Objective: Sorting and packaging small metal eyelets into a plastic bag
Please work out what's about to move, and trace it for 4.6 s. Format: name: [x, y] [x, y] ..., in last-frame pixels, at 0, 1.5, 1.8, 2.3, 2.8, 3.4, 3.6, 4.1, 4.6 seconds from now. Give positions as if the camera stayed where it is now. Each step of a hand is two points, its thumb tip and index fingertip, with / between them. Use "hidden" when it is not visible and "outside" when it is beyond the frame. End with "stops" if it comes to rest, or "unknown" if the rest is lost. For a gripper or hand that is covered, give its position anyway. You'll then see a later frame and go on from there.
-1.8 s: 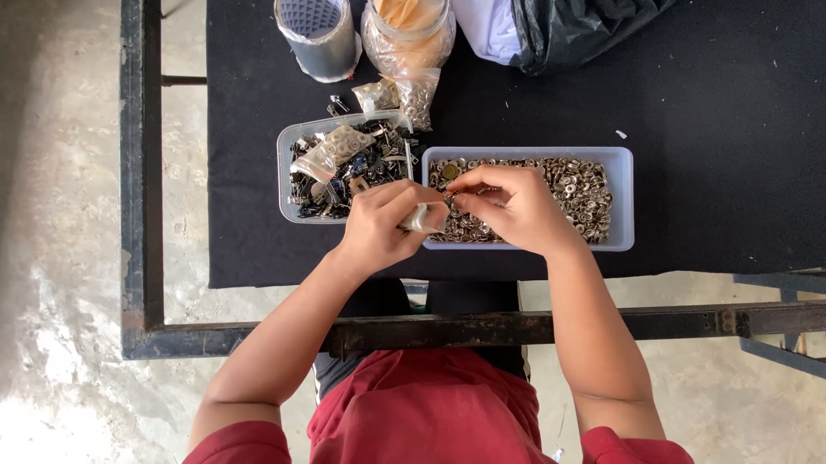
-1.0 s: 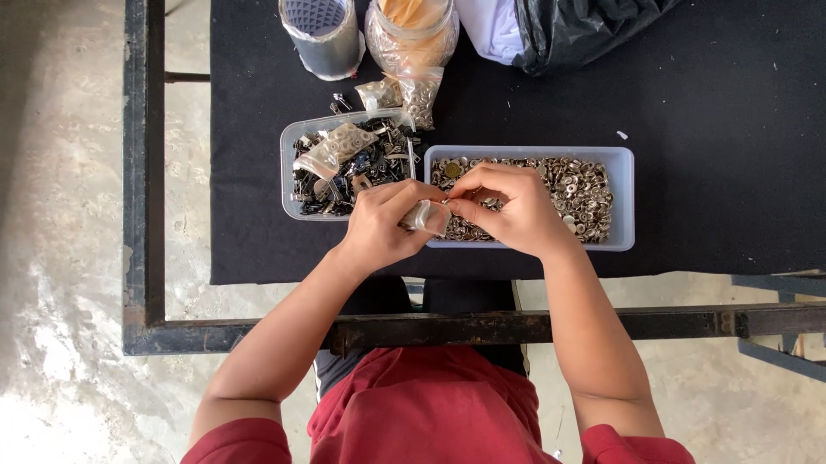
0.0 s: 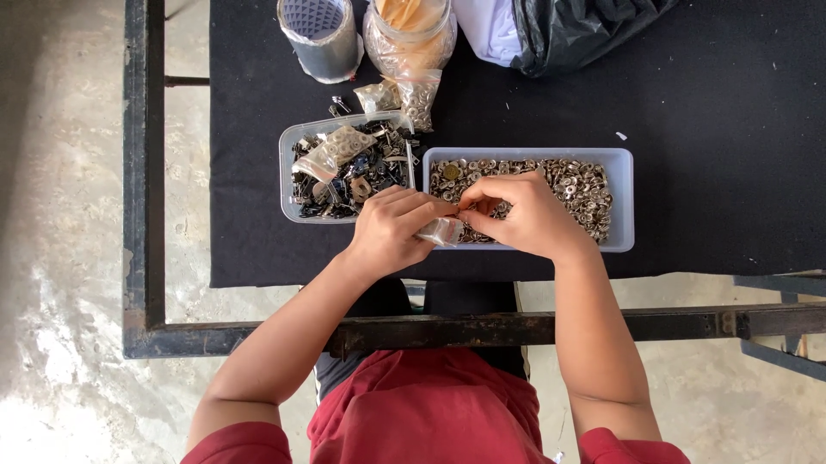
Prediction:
small clear plastic bag: [441, 231] [430, 215] [432, 214] [429, 214] [383, 199] [370, 197] [373, 197] [377, 197] [381, 191]
small silver eyelet: hidden [473, 180] [477, 182] [442, 209] hidden hidden hidden hidden hidden
left hand: [449, 218]/[450, 215] [457, 221]/[445, 194] [456, 217]/[444, 199] [454, 212]/[444, 200] [398, 178]/[410, 176] [386, 175]/[393, 167] [392, 177]/[396, 169] [398, 182]/[405, 174] [403, 184]/[409, 173]
right hand: [462, 214]/[458, 209] [482, 182]/[477, 173] [477, 189]/[479, 179] [448, 212]/[451, 203] [458, 189]/[454, 181] [460, 196]/[465, 193] [463, 181]/[465, 184] [439, 208]/[440, 184] [443, 189]/[445, 173]

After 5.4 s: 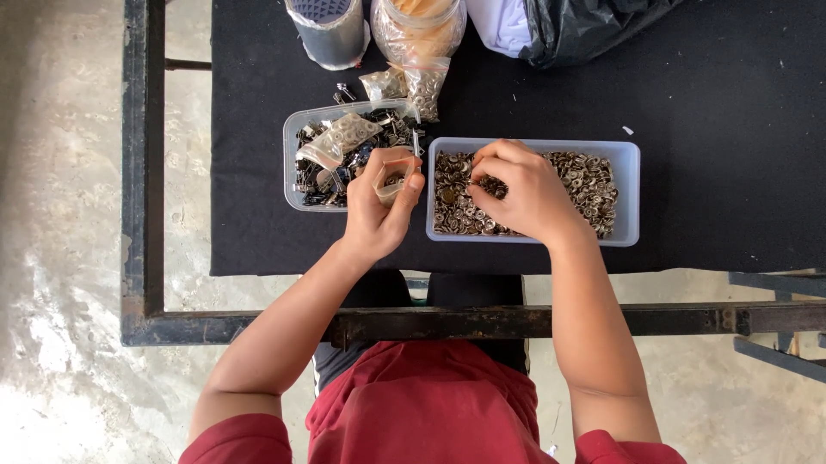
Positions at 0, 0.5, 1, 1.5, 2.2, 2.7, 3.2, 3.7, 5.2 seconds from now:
small clear plastic bag: [394, 182] [397, 181] [398, 179] [398, 183] [404, 187] [405, 187] [406, 188] [406, 188] [451, 217]
small silver eyelet: hidden hidden hidden hidden hidden hidden hidden [480, 168] [475, 194]
left hand: [413, 174]/[418, 163] [417, 174]/[420, 163] [420, 174]/[421, 163] [420, 174]/[421, 165] [426, 177]/[427, 166] [426, 177]/[429, 170] [428, 178]/[429, 165] [428, 177]/[429, 166] [475, 224]/[464, 200]
right hand: [467, 184]/[475, 185] [446, 188]/[447, 178] [441, 206]/[443, 186] [454, 184]/[451, 180] [479, 175]/[465, 176] [450, 206]/[449, 174] [477, 173]/[462, 161] [476, 171]/[460, 156] [473, 199]/[473, 195]

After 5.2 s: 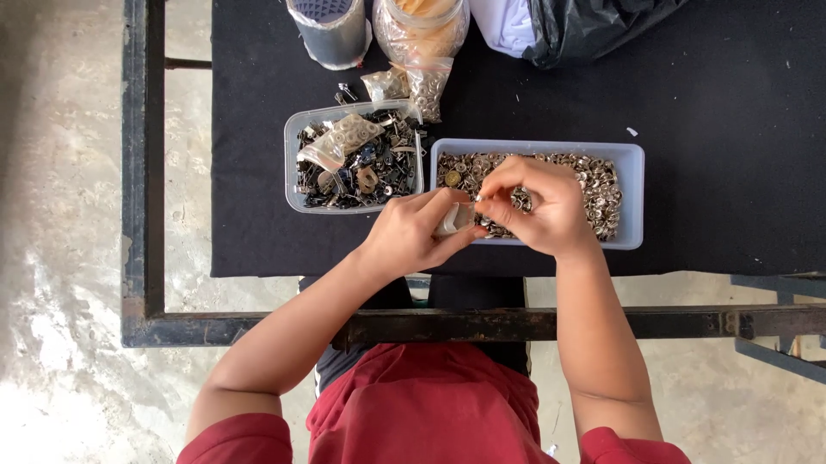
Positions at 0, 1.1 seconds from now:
small clear plastic bag: [454, 219] [430, 211]
left hand: [479, 227]/[467, 203] [460, 225]/[443, 205]
right hand: [477, 202]/[477, 198] [464, 210]/[475, 179]

